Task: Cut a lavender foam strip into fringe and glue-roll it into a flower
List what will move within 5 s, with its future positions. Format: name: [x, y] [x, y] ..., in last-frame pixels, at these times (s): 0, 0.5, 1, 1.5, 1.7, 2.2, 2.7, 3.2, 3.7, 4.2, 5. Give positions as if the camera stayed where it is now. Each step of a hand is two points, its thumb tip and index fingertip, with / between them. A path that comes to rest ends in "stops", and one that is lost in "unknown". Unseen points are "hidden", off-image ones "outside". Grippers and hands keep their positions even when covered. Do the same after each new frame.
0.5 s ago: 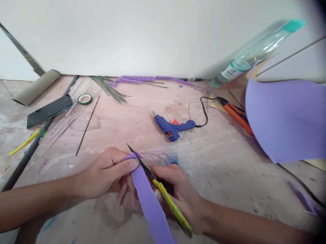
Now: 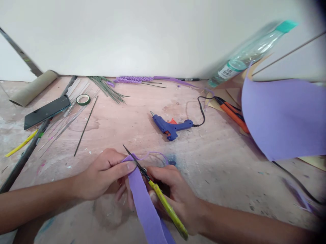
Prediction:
scissors with yellow and red handles: hidden [152, 186] [146, 178] [206, 134] [187, 143] [146, 216] [154, 201] [172, 164] [173, 155] [168, 147] [146, 163]
long lavender foam strip: [146, 209] [145, 209] [142, 229] [140, 182] [135, 168] [130, 166] [131, 158] [135, 163] [135, 158] [135, 156] [136, 166]
long thin lavender foam offcut: [157, 155] [157, 158] [151, 155] [190, 145] stops
left hand: [137, 163]/[133, 197] [137, 164]/[128, 199] [137, 165]/[119, 189] [115, 112]/[116, 113] [111, 104]/[112, 101] unknown

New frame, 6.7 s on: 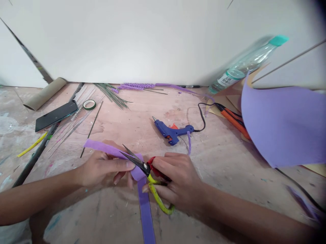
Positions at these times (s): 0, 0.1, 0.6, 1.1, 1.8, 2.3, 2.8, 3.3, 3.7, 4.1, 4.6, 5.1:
scissors with yellow and red handles: [150, 175] [150, 175] [150, 176] [150, 177] [150, 176] [151, 175] [162, 141] [146, 197] [155, 213] [165, 194] [125, 125] [134, 133]
long lavender foam strip: [142, 184] [142, 185] [142, 184] [142, 186] [143, 189] [144, 192] [140, 171] [128, 158] [135, 160] [139, 161] [145, 170] [137, 161]
left hand: [138, 165]/[132, 179] [138, 165]/[131, 181] [130, 158]/[127, 162] [132, 162]/[130, 167] [133, 164]/[131, 170] [137, 167]/[135, 173] [127, 117]/[122, 130] [124, 104]/[125, 103] [119, 108]/[121, 106] [110, 114]/[113, 112] [103, 111]/[104, 113] [103, 96]/[103, 95]
right hand: [143, 179]/[164, 182] [143, 179]/[165, 181] [145, 178]/[164, 182] [145, 179]/[165, 183] [144, 178]/[165, 182] [143, 178]/[165, 181] [152, 149]/[169, 155] [156, 198]/[153, 194] [173, 221]/[171, 215] [178, 197]/[183, 198] [116, 138]/[120, 134] [130, 153]/[137, 146]

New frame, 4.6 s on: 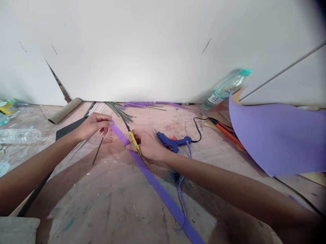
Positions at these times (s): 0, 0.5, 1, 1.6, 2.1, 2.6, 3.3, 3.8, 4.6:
scissors with yellow and red handles: [132, 136] [140, 142] [150, 146] [153, 136] [144, 128] [137, 114] [148, 112] [154, 140] [148, 165]
long lavender foam strip: [150, 176] [142, 172] [135, 159] [140, 164] [143, 173] [141, 168] [140, 168] [138, 168] [149, 179]
left hand: [114, 124]/[114, 126] [113, 112]/[112, 112] [123, 105]/[122, 103] [137, 162]/[138, 144] [145, 218]/[149, 177] [124, 145]/[127, 146] [144, 137]/[140, 142] [131, 126]/[122, 141] [136, 145]/[132, 155]
right hand: [124, 147]/[128, 143] [137, 159]/[142, 154] [146, 158]/[155, 155] [144, 140]/[152, 148] [136, 135]/[139, 135] [126, 123]/[128, 122] [136, 130]/[142, 126] [149, 141]/[152, 156] [140, 172]/[154, 174]

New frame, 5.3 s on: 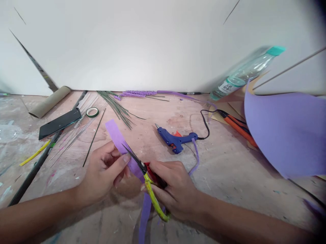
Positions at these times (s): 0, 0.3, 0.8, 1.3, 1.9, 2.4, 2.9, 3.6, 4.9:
scissors with yellow and red handles: [146, 176] [146, 176] [145, 176] [145, 179] [145, 181] stops
long lavender foam strip: [147, 198] [147, 199] [146, 202] [145, 203] [145, 206] [143, 206] stops
left hand: [131, 153]/[128, 161] [132, 155]/[129, 164] [132, 159]/[131, 168] [131, 158]/[126, 168] [130, 159]/[126, 171] [132, 162]/[127, 178] [126, 156]/[121, 170] [130, 160]/[119, 179] [131, 161]/[127, 178]
right hand: [141, 180]/[158, 184] [142, 181]/[158, 184] [140, 183]/[159, 185] [137, 186]/[156, 189] [135, 191]/[156, 196] [135, 193]/[147, 202] [137, 196]/[154, 201] [135, 195]/[153, 198] [138, 196]/[151, 200]

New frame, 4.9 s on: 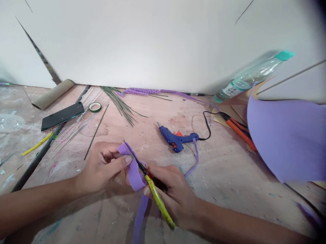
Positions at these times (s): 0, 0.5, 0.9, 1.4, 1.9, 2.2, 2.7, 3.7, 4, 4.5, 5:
scissors with yellow and red handles: [147, 177] [147, 178] [146, 177] [146, 176] [147, 174] [147, 176] [148, 177] [147, 177] [146, 176] [148, 175] [169, 101]
long lavender foam strip: [144, 201] [144, 202] [143, 202] [144, 203] [144, 204] [143, 206] [143, 208] [143, 206] [143, 206] [143, 207] [130, 177]
short thin lavender foam offcut: hidden [144, 164] [143, 162] [146, 162] [147, 158] [148, 160] [149, 162] hidden hidden hidden [150, 166]
left hand: [135, 156]/[129, 172] [130, 156]/[123, 172] [129, 152]/[122, 169] [134, 155]/[122, 171] [134, 158]/[123, 175] [133, 160]/[126, 174] [133, 163]/[126, 175] [131, 161]/[124, 173] [132, 160]/[124, 173] [130, 159]/[121, 174] [123, 116]/[117, 120]
right hand: [140, 189]/[151, 194] [139, 188]/[148, 195] [138, 187]/[149, 193] [136, 187]/[148, 194] [138, 187]/[148, 191] [138, 194]/[152, 194] [138, 194]/[154, 193] [139, 189]/[154, 193] [139, 187]/[150, 192] [138, 185]/[156, 191] [169, 96]/[173, 106]

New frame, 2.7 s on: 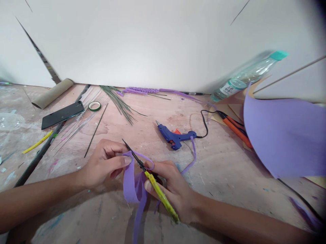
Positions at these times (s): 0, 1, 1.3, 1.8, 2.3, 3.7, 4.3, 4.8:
scissors with yellow and red handles: [147, 174] [146, 174] [145, 172] [147, 171] [168, 100] [173, 106] stops
long lavender foam strip: [141, 201] [142, 200] [141, 200] [142, 201] [130, 174] [139, 158] [142, 139] [148, 147]
long thin lavender foam offcut: [192, 164] [192, 164] [192, 164] [192, 164] [192, 164] [179, 179] hidden hidden
left hand: [132, 160]/[125, 171] [130, 157]/[123, 169] [131, 156]/[124, 169] [130, 156]/[120, 170] [123, 114]/[116, 119] [127, 96]/[127, 93] [123, 85]/[121, 82] [122, 101]/[118, 106]
right hand: [137, 188]/[152, 188] [138, 183]/[152, 188] [137, 182]/[149, 187] [136, 179]/[154, 186] [167, 95]/[171, 105] [189, 184]/[182, 178] outside [178, 121]/[174, 121]

